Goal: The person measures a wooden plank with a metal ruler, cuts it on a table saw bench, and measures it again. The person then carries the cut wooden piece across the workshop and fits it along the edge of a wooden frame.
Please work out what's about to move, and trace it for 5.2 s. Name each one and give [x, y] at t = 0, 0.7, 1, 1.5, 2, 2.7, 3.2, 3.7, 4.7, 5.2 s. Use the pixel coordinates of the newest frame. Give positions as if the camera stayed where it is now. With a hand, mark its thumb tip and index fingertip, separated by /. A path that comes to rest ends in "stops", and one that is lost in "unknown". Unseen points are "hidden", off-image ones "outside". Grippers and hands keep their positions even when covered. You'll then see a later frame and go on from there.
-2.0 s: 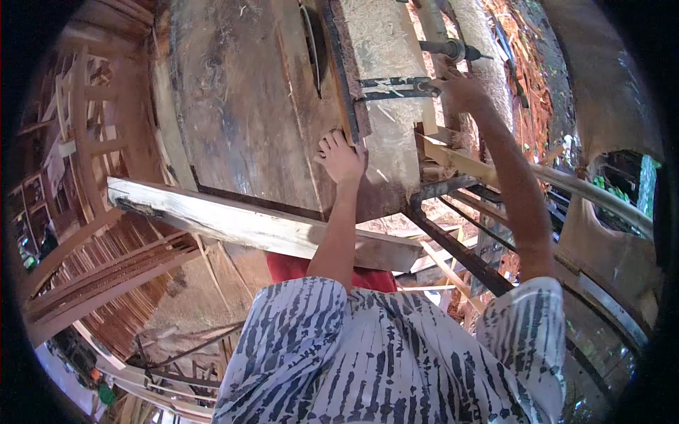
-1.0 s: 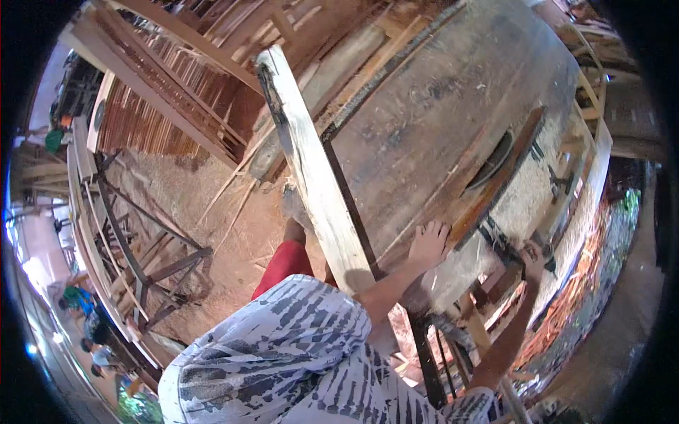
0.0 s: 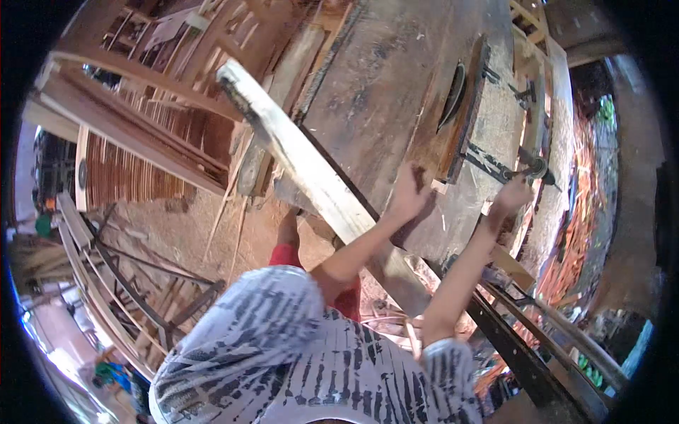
wooden plank with dark bark edge: [324, 191] [320, 231] [333, 275] [341, 306] [356, 280] [353, 297] [368, 287] [375, 274] [391, 246] [401, 228]
left hand: [422, 188]/[413, 169] [287, 236]/[316, 242] [313, 281]/[327, 291] [333, 322]/[326, 315] [324, 304]/[328, 308] [349, 318]/[346, 304] [366, 296]/[363, 270] [376, 277]/[370, 247] [397, 239]/[387, 206] [406, 216]/[398, 185]
right hand: [513, 175]/[519, 182] [329, 344]/[358, 334] [322, 379]/[333, 365] [317, 385]/[320, 379] [314, 379]/[311, 374] [310, 390]/[306, 384] [323, 383]/[321, 376] [328, 376]/[326, 369] [342, 362]/[337, 353] [350, 352]/[345, 345]

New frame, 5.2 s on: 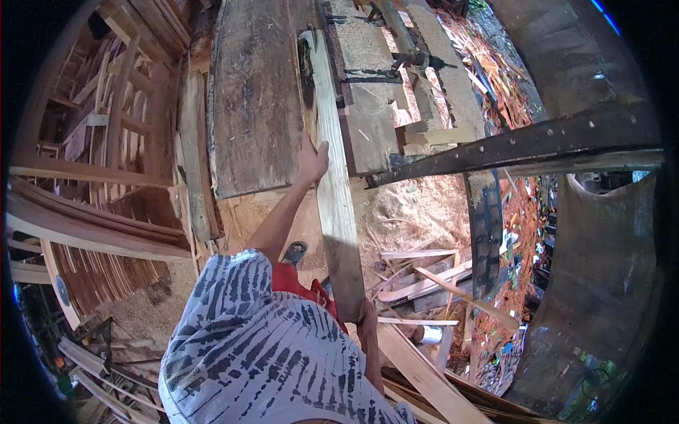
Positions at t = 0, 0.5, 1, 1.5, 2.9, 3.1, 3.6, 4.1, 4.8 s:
wooden plank with dark bark edge: [332, 161] [329, 145] [328, 141] [325, 124] [317, 102] [315, 100] [319, 91] [311, 73] [313, 69]
left hand: [325, 142]/[304, 126] [322, 121]/[302, 106] [318, 162]/[306, 137] [313, 147]/[302, 121] [311, 123]/[304, 105] [314, 157]/[304, 128] unknown
right hand: [368, 299]/[360, 297] [364, 283]/[358, 279] [365, 273]/[356, 268] [364, 260]/[355, 257] [343, 240]/[341, 256] [344, 240]/[340, 258] [334, 220]/[332, 237] [334, 190]/[332, 207] [330, 172]/[322, 187]

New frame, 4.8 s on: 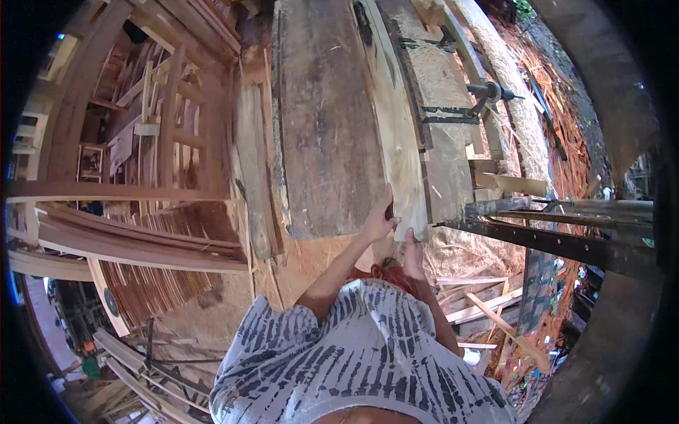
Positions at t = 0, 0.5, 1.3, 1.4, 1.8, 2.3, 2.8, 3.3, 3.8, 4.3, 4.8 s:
wooden plank with dark bark edge: [396, 111] [390, 97] [400, 99] [401, 98] [394, 92] [385, 77] [388, 79] [387, 75] stops
left hand: [399, 221]/[389, 185] [395, 195]/[386, 163] [394, 206]/[393, 183] [395, 203]/[395, 181] [392, 191]/[392, 171] [389, 174]/[388, 156] [389, 161]/[386, 146] [382, 140]/[382, 133] [378, 134]/[376, 128] [374, 128]/[374, 124] [386, 137]/[380, 133]
right hand: [411, 227]/[401, 239] [410, 204]/[402, 209] [406, 193]/[394, 205] [406, 190]/[393, 202] [403, 179]/[391, 190] [402, 163]/[391, 172] [401, 152]/[393, 165] [400, 152]/[394, 164] [399, 150]/[393, 163] [399, 145]/[393, 160] [390, 160]/[419, 161]

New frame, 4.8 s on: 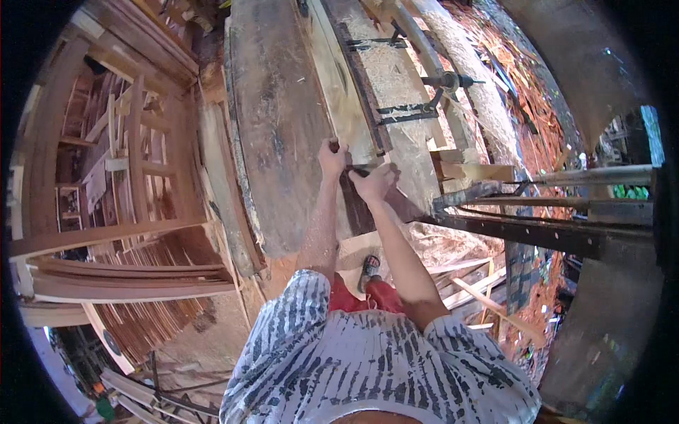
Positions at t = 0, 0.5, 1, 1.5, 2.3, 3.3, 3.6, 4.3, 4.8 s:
wooden plank with dark bark edge: [339, 79] [336, 73] [347, 117] [367, 196] [391, 322] outside [395, 350] [377, 284] [384, 264]
left hand: [344, 146]/[337, 143] [351, 155]/[339, 153] [364, 204]/[351, 196] [377, 277]/[367, 267] [385, 375]/[382, 367] unknown
right hand: [351, 169]/[380, 164] [352, 172]/[384, 164] [368, 226]/[392, 216] [380, 298]/[406, 292] [398, 400]/[419, 393] [542, 410]/[568, 373] [416, 320]/[436, 290] [407, 376]/[411, 370] [404, 358]/[407, 359]

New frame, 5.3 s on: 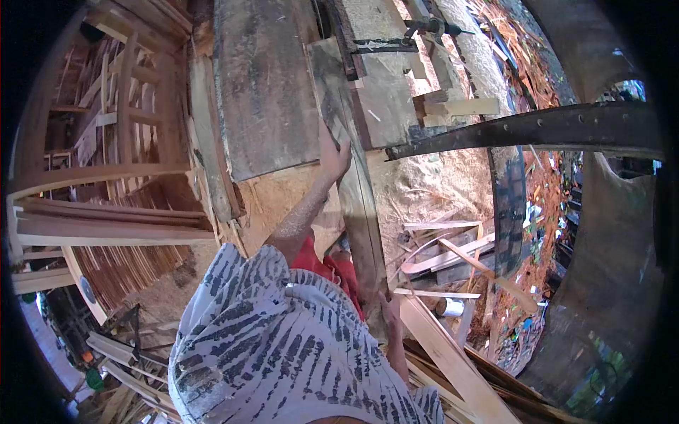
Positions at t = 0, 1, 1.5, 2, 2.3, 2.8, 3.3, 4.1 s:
wooden plank with dark bark edge: [353, 178] [355, 168] [352, 159] [350, 142] [347, 141] [347, 134] [344, 126] [348, 167]
left hand: [348, 142]/[321, 121] [355, 141]/[319, 116] [351, 128]/[316, 104] [348, 110]/[314, 85] [347, 106]/[313, 80] [352, 131]/[320, 101] [346, 116]/[313, 87] [356, 184]/[335, 173]
right hand: [378, 293]/[384, 298] [376, 287]/[379, 287] [374, 280]/[378, 281] [372, 263]/[375, 267] [372, 252]/[374, 257] [369, 246]/[372, 254] [367, 232]/[369, 240] [371, 264]/[375, 270]

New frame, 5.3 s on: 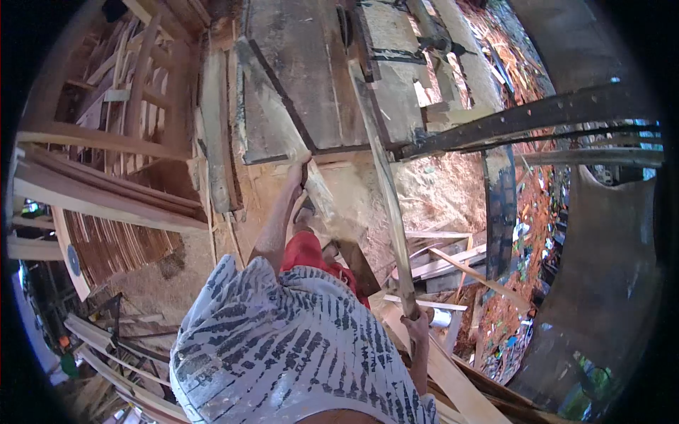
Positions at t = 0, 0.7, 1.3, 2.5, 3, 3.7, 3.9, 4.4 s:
wooden plank with dark bark edge: [306, 170] [306, 171] [305, 166] [286, 135] stops
narrow pale wooden strip: [388, 191] [383, 196] [379, 196] [330, 147] [331, 139] [326, 153] [327, 155] [333, 138]
left hand: [307, 154]/[311, 155] [295, 154]/[308, 156] [323, 194]/[313, 192] [336, 176]/[356, 183] [355, 183]/[358, 181] [345, 191]/[348, 186] [343, 193]/[347, 190] [349, 209]/[331, 183]
right hand: [401, 321]/[409, 303] [398, 312]/[398, 307] [399, 300]/[393, 303] [356, 255]/[361, 239] [396, 230]/[398, 215] [611, 137]/[617, 130] [625, 153]/[632, 148] [475, 222]/[477, 215]

